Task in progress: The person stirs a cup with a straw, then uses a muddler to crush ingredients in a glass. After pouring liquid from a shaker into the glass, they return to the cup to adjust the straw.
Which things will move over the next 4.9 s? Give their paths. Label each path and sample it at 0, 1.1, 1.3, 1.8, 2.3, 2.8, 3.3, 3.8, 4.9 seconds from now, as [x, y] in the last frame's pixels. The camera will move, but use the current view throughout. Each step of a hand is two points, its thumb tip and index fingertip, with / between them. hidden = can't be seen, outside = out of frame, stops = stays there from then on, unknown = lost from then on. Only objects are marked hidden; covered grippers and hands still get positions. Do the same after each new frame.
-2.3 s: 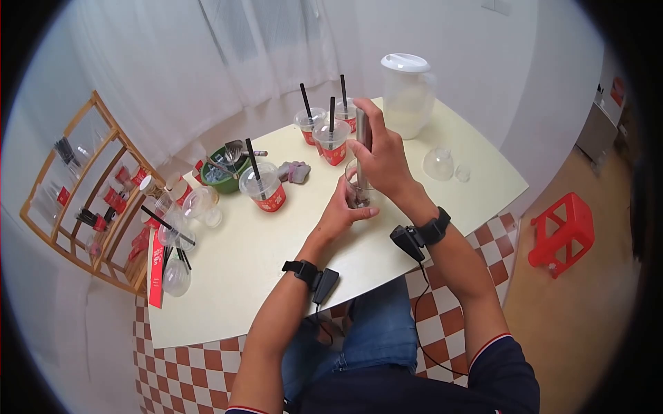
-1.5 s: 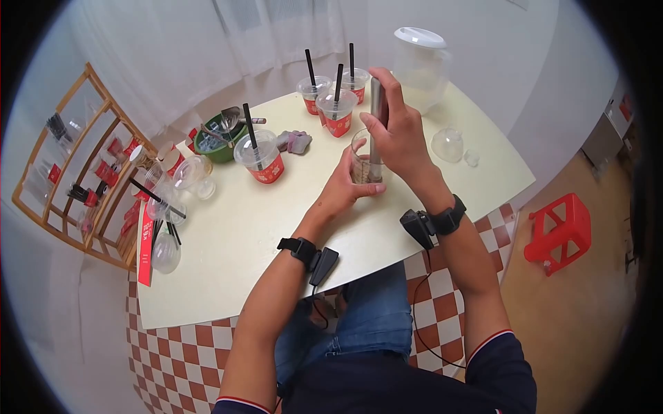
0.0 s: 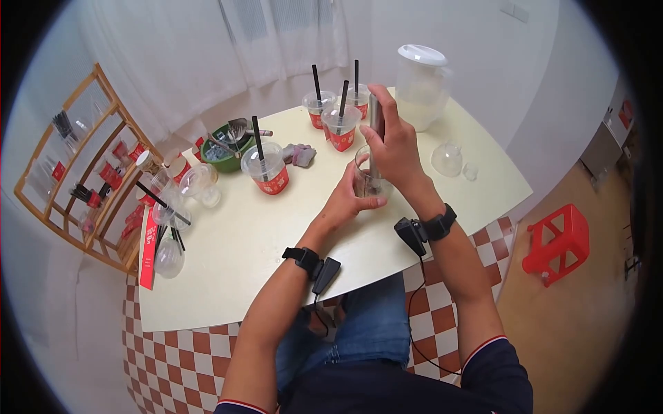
steel muddler with black tip: [376, 137] [372, 138] [374, 138] [385, 134] [396, 142] [463, 127] [406, 136] [364, 149] [356, 157]
right hand: [365, 128]/[374, 86] [366, 130]/[376, 86] [366, 133]/[376, 88] [377, 116]/[391, 67] [388, 122]/[410, 79] [458, 104]/[494, 86] [428, 121]/[444, 116] [400, 138]/[412, 122] [395, 156]/[388, 146]

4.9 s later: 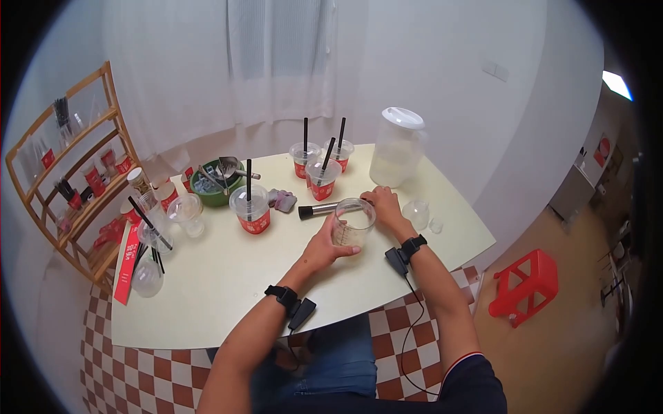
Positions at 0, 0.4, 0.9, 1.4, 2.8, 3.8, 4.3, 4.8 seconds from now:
clear shaker cup: [352, 225] [344, 217] [358, 211] [360, 211] [362, 214] [385, 210] [392, 207] [393, 212]
clear domed shaker strainer lid: [416, 214] [416, 214] [412, 213] [370, 187] [371, 192] [396, 190] stops
small clear shaker cap: [436, 226] hidden hidden hidden [437, 226] [405, 178] [407, 166] [425, 220]
left hand: [359, 251]/[340, 210] [354, 242]/[332, 206] [369, 233]/[348, 207] [372, 230]/[352, 204] [374, 233]/[361, 208] [393, 231]/[379, 207] [399, 229]/[373, 190] [369, 241]/[355, 200]
right hand: [369, 209]/[363, 200] [430, 206]/[435, 189] [417, 205]/[425, 191] [370, 181]/[374, 174] [438, 221]/[453, 204] [398, 186]/[397, 164] [398, 175]/[404, 154] [422, 226]/[430, 206]

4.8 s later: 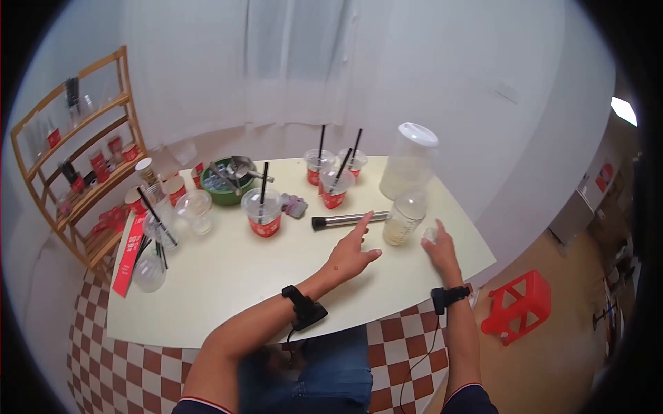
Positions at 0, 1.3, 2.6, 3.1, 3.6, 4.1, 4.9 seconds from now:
plastic cup with red sleeve: [264, 219] [257, 245] [258, 247] [255, 248] [257, 250] [255, 249] [254, 240]
clear plastic cup lid: [262, 203] [255, 230] [256, 231] [253, 231] [251, 236] [247, 234] [232, 219]
black straw: [263, 191] [256, 214] [254, 215] [255, 216] [250, 218] [248, 215] [225, 212]
left hand: [380, 252]/[369, 211] [239, 225]/[240, 221] [243, 231]/[240, 217] [242, 229]/[237, 210] [241, 225]/[238, 226] [237, 221]/[232, 216] [216, 209]/[219, 207]
right hand: [427, 240]/[437, 221] [271, 220]/[266, 219] [273, 226]/[270, 212] [270, 223]/[267, 210] [262, 223]/[263, 220] [261, 220]/[261, 210] [274, 201]/[272, 205]

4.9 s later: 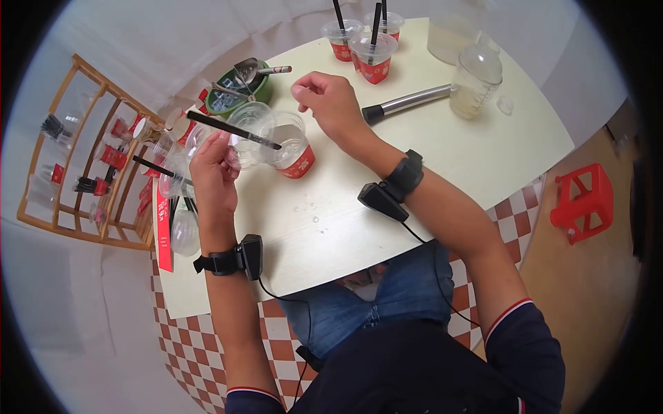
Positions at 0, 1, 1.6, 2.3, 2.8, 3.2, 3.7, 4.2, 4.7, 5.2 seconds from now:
steel muddler with black tip: [411, 100] [411, 100] [411, 100] [411, 100] [411, 100] [411, 100] [411, 100] [411, 100] [411, 100] [456, 157]
clear shaker cup: [472, 94] [472, 94] [472, 94] [468, 108] [386, 121] [365, 119] [362, 116] [362, 114] [362, 112] [330, 136]
clear domed shaker strainer lid: [481, 63] [481, 63] [481, 63] [472, 71] [356, 100] [318, 115] [318, 120] [314, 118] [316, 110] [319, 102]
clear plastic cup lid: [249, 135] [223, 200] stops
black straw: [234, 130] [220, 209] stops
left hand: [222, 132]/[227, 128] [170, 249]/[149, 233] [333, 250]/[334, 235] [330, 250]/[330, 233] [362, 201]/[333, 161] [323, 150]/[321, 127] [336, 148]/[334, 126] [340, 146]/[336, 124] [344, 148]/[324, 124] [364, 147]/[300, 103]
right hand: [293, 91]/[294, 98] [312, 90]/[308, 82] [491, 107]/[514, 69] [460, 124]/[469, 75] [379, 153]/[377, 80] [372, 146]/[346, 82] [378, 141]/[338, 84] [377, 135]/[334, 82] [372, 139]/[342, 77] [459, 158]/[432, 121]

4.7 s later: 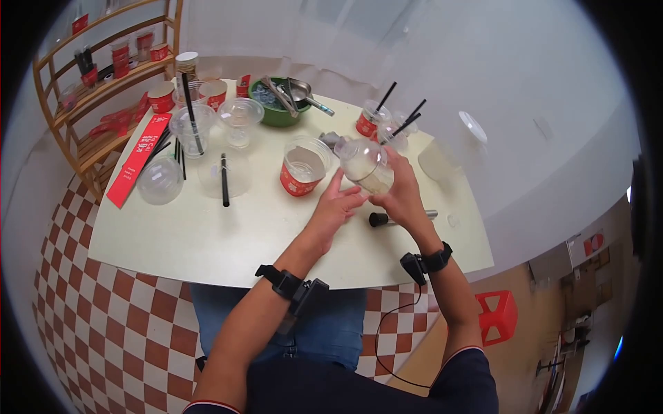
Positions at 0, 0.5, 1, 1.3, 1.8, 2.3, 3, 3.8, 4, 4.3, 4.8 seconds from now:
steel muddler with black tip: [398, 217] [416, 236] [448, 207] [475, 146] [433, 139] [432, 134] stops
clear shaker cup: [375, 177] [362, 181] [367, 201] [368, 200] [366, 197] [368, 196] [368, 193] [364, 187] [366, 185] stops
clear domed shaker strainer lid: [356, 157] [379, 156] [384, 177] [384, 178] [387, 175] [389, 175] [382, 173] [356, 157] [351, 160] [347, 161] [344, 160]
left hand: [366, 193]/[345, 169] [378, 199]/[350, 146] [378, 214]/[357, 161] [381, 216]/[357, 163] [386, 215]/[358, 162] [386, 216]/[360, 162] [383, 217]/[357, 161] [376, 195]/[343, 157] [375, 193]/[347, 163] [372, 193]/[344, 167] [370, 186]/[346, 172]
right hand: [374, 197]/[384, 149] [415, 238]/[409, 206] [458, 226]/[460, 217] [480, 144]/[484, 138] [441, 118]/[445, 104] [440, 114]/[451, 102] [418, 168]/[421, 145] [357, 210]/[383, 151] [360, 212]/[379, 150] [361, 213]/[375, 149] [363, 212]/[371, 148]

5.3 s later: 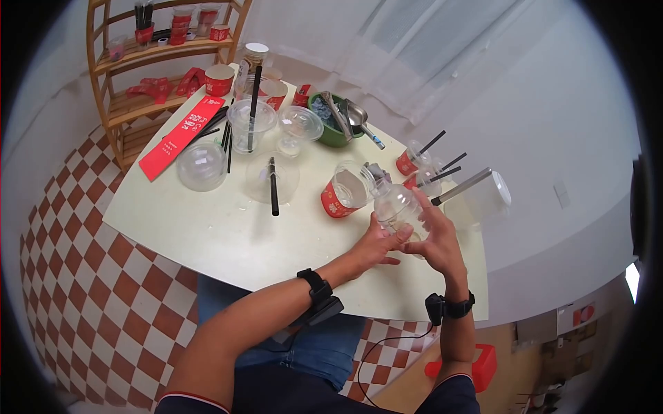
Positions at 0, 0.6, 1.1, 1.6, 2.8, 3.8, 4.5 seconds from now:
clear shaker cup: [405, 219] [405, 219] [405, 219] [404, 218] [404, 217] [421, 234] [446, 237]
clear domed shaker strainer lid: [392, 198] [391, 198] [391, 198] [390, 196] [389, 195] [435, 219] [461, 223]
left hand: [413, 226]/[390, 210] [413, 227]/[390, 206] [413, 226]/[390, 209] [411, 224]/[394, 208] [411, 221]/[391, 210] [409, 255]/[396, 206] [410, 253]/[406, 228]
right hand: [402, 250]/[417, 189] [400, 249]/[415, 188] [406, 248]/[414, 186] [407, 248]/[413, 185] [409, 244]/[413, 183] [409, 252]/[432, 219] [439, 249]/[458, 235]

